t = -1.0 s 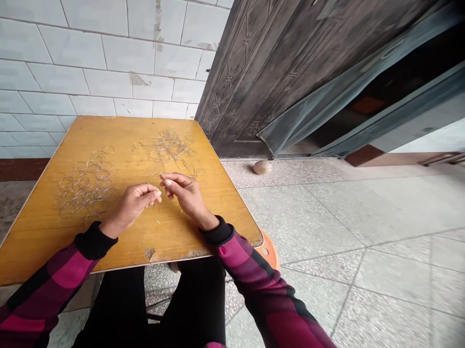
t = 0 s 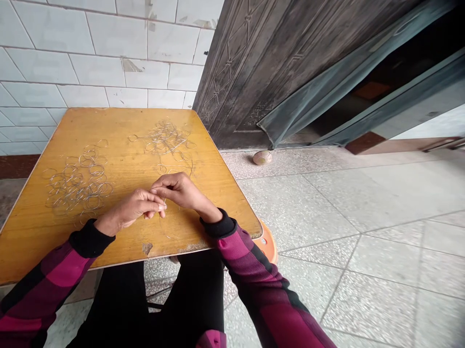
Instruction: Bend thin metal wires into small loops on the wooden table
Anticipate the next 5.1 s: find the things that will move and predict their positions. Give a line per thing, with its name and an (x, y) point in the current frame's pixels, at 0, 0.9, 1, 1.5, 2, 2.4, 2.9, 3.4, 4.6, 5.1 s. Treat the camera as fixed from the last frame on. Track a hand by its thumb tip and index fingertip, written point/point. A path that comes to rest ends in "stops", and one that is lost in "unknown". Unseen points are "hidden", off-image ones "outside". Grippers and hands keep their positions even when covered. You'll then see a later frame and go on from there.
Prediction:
thin metal wire: (161, 205) (150, 179) (149, 179) (153, 182) (152, 190) (151, 188) (150, 188) (148, 184) (130, 184) (129, 180)
left hand: (165, 206)/(165, 213) (154, 182)/(152, 189) (152, 180)/(152, 188) (155, 187)/(156, 188) (154, 191)/(152, 191) (151, 189)/(150, 190) (149, 190)/(149, 192) (146, 181)/(149, 186) (133, 164)/(130, 168) (132, 162)/(129, 168)
right hand: (153, 190)/(151, 194) (151, 187)/(150, 180) (150, 185)/(149, 179) (152, 190)/(150, 187) (153, 194)/(148, 192) (155, 192)/(152, 194) (157, 190)/(156, 193) (152, 185)/(156, 192) (131, 197)/(135, 203) (133, 201)/(132, 209)

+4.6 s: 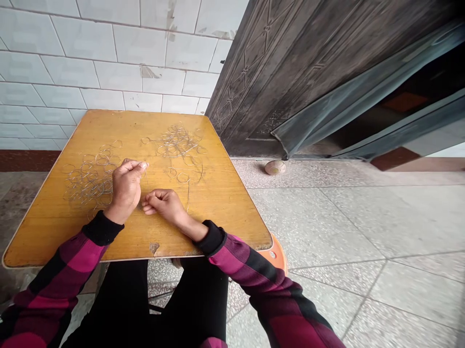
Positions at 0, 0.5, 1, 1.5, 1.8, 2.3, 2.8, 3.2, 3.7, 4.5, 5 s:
thin metal wire: (142, 184) (142, 180) (151, 182) (162, 191) (162, 189) (164, 195) (186, 187) (198, 185) (185, 198) (176, 197) (176, 197)
left hand: (147, 165)/(144, 168) (146, 163)/(143, 168) (147, 163)/(143, 167) (159, 169)/(160, 176) (153, 166)/(161, 173) (156, 169)/(165, 171) (175, 200)/(174, 206) (175, 207)/(174, 213) (173, 195)/(172, 202) (172, 195)/(171, 195) (172, 195)/(171, 193)
right hand: (142, 196)/(145, 202) (143, 200)/(142, 208) (152, 236)/(151, 243) (158, 186)/(160, 188) (160, 184)/(160, 185) (162, 179)/(162, 182) (182, 167)/(180, 169) (202, 172)/(205, 178) (187, 192)/(188, 198) (173, 189)/(178, 197) (176, 192)/(179, 192)

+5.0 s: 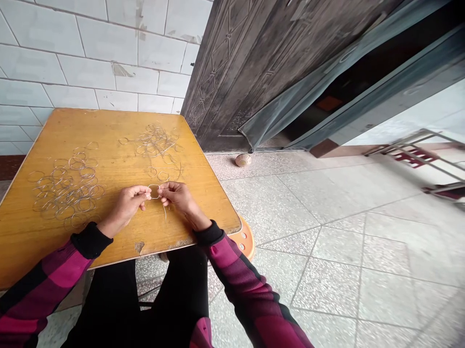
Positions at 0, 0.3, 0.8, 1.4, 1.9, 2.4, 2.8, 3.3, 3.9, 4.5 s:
thin metal wire: (158, 196) (157, 197) (158, 197) (161, 197) (160, 198) (162, 193) (164, 196) (163, 196) (159, 193) (148, 188)
left hand: (153, 194)/(152, 193) (152, 195)/(152, 192) (152, 194)/(152, 190) (154, 194)/(156, 194) (156, 195)/(154, 195) (163, 203)/(161, 198) (163, 216)/(166, 213) (164, 210)/(162, 216) (152, 195)/(141, 207) (137, 184)/(135, 192)
right hand: (157, 191)/(160, 191) (156, 189)/(160, 192) (157, 188)/(160, 190) (158, 189)/(161, 190) (157, 189)/(161, 191) (162, 183)/(166, 188) (161, 183)/(166, 187) (164, 179)/(168, 181) (169, 183)/(170, 182) (149, 229)/(149, 210)

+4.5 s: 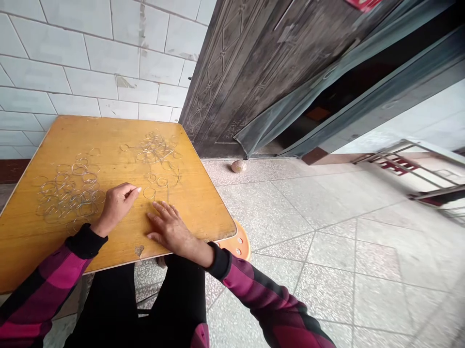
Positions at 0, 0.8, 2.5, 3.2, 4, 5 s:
thin metal wire: hidden hidden (97, 221) (138, 192) (140, 189) (143, 190)
left hand: (139, 189)/(136, 197) (152, 189)/(153, 187) (85, 231)/(89, 236) (131, 193)/(128, 195) (137, 196)/(139, 197) (136, 191)/(139, 197)
right hand: (149, 233)/(149, 215) (171, 198)/(172, 195) (141, 200)/(134, 190) (143, 194)/(142, 198) (148, 184)/(149, 188) (147, 186)/(148, 190)

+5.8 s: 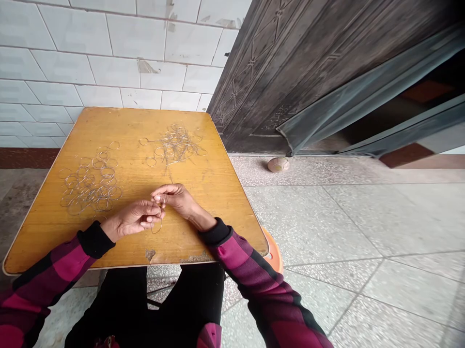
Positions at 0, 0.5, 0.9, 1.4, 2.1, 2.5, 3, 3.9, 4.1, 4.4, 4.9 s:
thin metal wire: (158, 217) (146, 189) (147, 185) (162, 178) (156, 178) (164, 191) (179, 197) (178, 190) (181, 184) (184, 186) (193, 186)
left hand: (159, 211)/(160, 211) (144, 183)/(142, 187) (144, 182)/(142, 186) (166, 166)/(162, 170) (156, 157)/(152, 161) (167, 165)/(163, 168) (185, 188)/(182, 190) (185, 185)/(182, 189) (187, 187)/(183, 191) (186, 190)/(184, 192) (195, 207)/(193, 209)
right hand: (154, 198)/(152, 195) (155, 198)/(146, 196) (152, 198)/(147, 196) (164, 187)/(164, 189) (154, 189)/(156, 196) (177, 189)/(178, 193) (186, 169)/(183, 176) (178, 177)/(179, 177) (182, 175)/(183, 175) (188, 173)/(189, 175) (195, 168)/(197, 171)

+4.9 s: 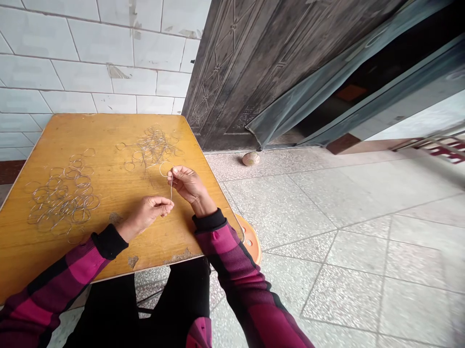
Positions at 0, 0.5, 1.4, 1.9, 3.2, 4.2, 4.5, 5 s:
thin metal wire: (171, 188) (173, 190) (170, 189) (161, 186) (163, 183) (157, 197) (157, 197) (152, 197)
left hand: (174, 207)/(173, 209) (176, 213)/(175, 215) (165, 197)/(165, 194) (162, 196)/(164, 190) (155, 186)/(155, 187) (151, 182)/(151, 186) stops
right hand: (170, 170)/(173, 172) (171, 171)/(175, 173) (172, 167)/(174, 169) (162, 173)/(164, 175) (164, 174)/(166, 177) (158, 184)/(157, 187) stops

